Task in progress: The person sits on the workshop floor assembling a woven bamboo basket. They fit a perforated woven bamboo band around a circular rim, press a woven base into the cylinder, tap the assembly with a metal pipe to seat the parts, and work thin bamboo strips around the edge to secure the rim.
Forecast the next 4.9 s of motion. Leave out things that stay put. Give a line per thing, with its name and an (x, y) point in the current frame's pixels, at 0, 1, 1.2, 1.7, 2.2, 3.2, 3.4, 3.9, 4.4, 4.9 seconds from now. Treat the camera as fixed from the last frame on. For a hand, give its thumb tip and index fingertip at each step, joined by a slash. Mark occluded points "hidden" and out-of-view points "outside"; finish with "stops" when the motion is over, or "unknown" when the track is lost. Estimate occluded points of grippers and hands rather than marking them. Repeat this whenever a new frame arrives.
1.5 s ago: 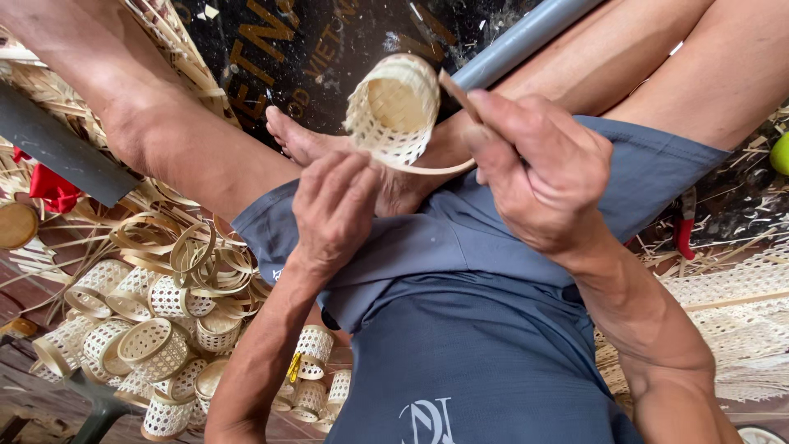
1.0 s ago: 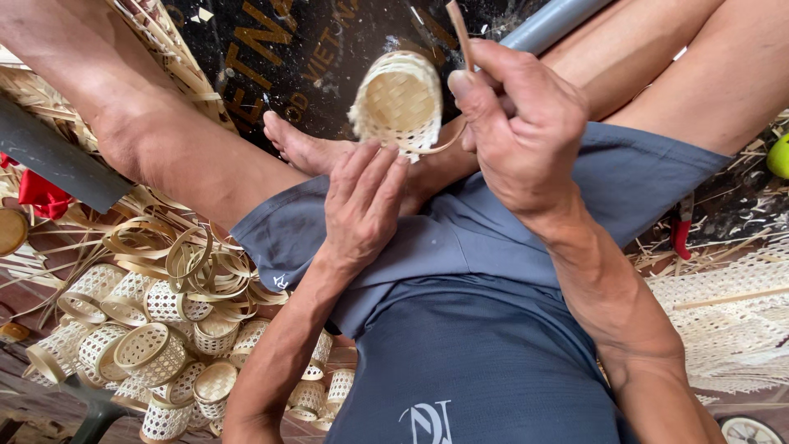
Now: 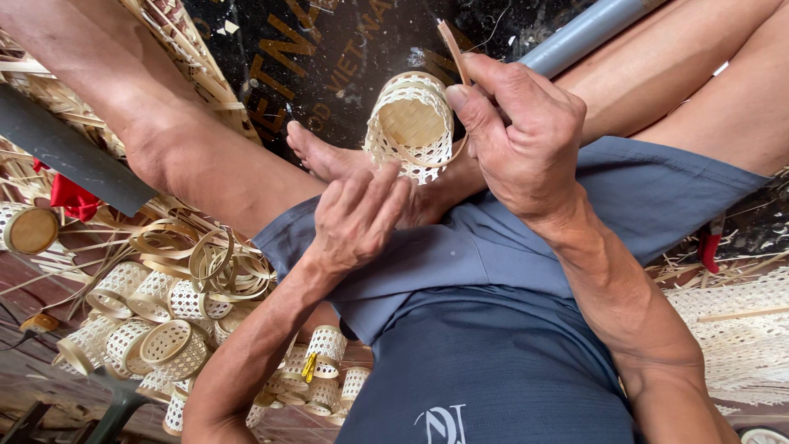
perforated woven bamboo basket: (411, 126) (397, 118) (389, 121) (382, 128) (361, 133) (359, 127) (351, 120) (339, 105) (333, 96) (330, 98)
thin curved bamboo strip: (465, 143) (451, 138) (402, 115) (369, 140) hidden hidden hidden hidden hidden hidden
left hand: (397, 198)/(406, 170) (393, 174)/(400, 148) (389, 175)/(397, 147) (380, 165)/(372, 143) (393, 185)/(386, 169) (404, 192)/(397, 202) (397, 190)/(388, 190) (403, 186)/(397, 181) (397, 184)/(390, 179) (394, 179)/(385, 167)
right hand: (456, 91)/(470, 74) (438, 108)/(448, 71) (419, 127)/(407, 91) (403, 168)/(364, 146) (387, 162)/(372, 135) (387, 155)/(389, 137) (397, 162)/(388, 144) (372, 151)/(371, 135) (368, 142)/(363, 126) (369, 143)/(363, 125)

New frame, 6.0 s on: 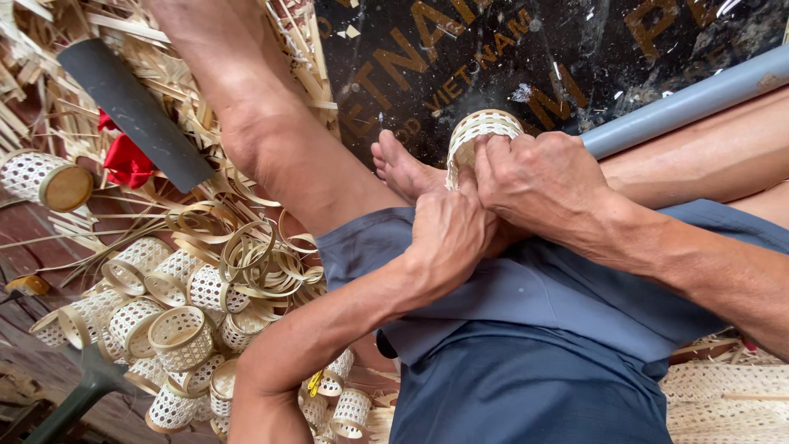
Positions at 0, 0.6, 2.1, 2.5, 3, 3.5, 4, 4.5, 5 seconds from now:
perforated woven bamboo basket: (485, 148) (482, 152) (485, 157) (484, 155) (490, 145) (469, 154) (472, 157) (475, 158) (476, 151)
long gray pipe: (693, 104) (693, 104) outside (632, 242) (540, 228) (504, 217) (516, 216) (514, 188) (522, 202)
left hand: (480, 215)/(469, 208) (481, 213)/(470, 212) (458, 224)/(453, 227) (458, 220)/(453, 222) (464, 217)/(460, 219) (458, 225)/(446, 226) (448, 222)/(439, 222) (455, 219)/(443, 222) (455, 217)/(443, 219)
right hand: (496, 165)/(502, 151) (505, 179)/(500, 151) (582, 181)/(589, 157) outside/(566, 411) outside/(447, 384) outside/(378, 410) outside/(371, 391) (431, 407)/(424, 327) (491, 432)/(462, 345)

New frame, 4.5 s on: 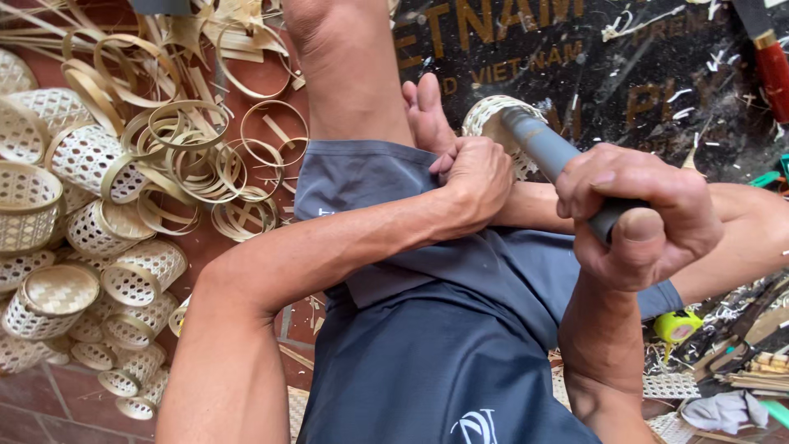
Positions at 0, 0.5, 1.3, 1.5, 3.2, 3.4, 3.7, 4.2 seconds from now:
perforated woven bamboo basket: (504, 134) (504, 130) (503, 133) (506, 133) (506, 101) (516, 94) (530, 87) (530, 87)
long gray pipe: (557, 160) (603, 175) (634, 195) (655, 195) (692, 97) (698, 84) (675, 85) (677, 21)
left hand: (479, 175)/(465, 175) (474, 175)/(462, 173) (489, 174)/(480, 178) (488, 174)/(480, 175) (481, 147)/(501, 128) (488, 142)/(508, 118) (504, 128)/(517, 68) (503, 139)/(511, 69)
right hand: (664, 226)/(626, 180) (770, 225)/(670, 196) outside/(699, 195) outside/(728, 202) outside/(786, 68) outside/(778, 66) outside/(779, 68) (788, 81)/(731, 65)

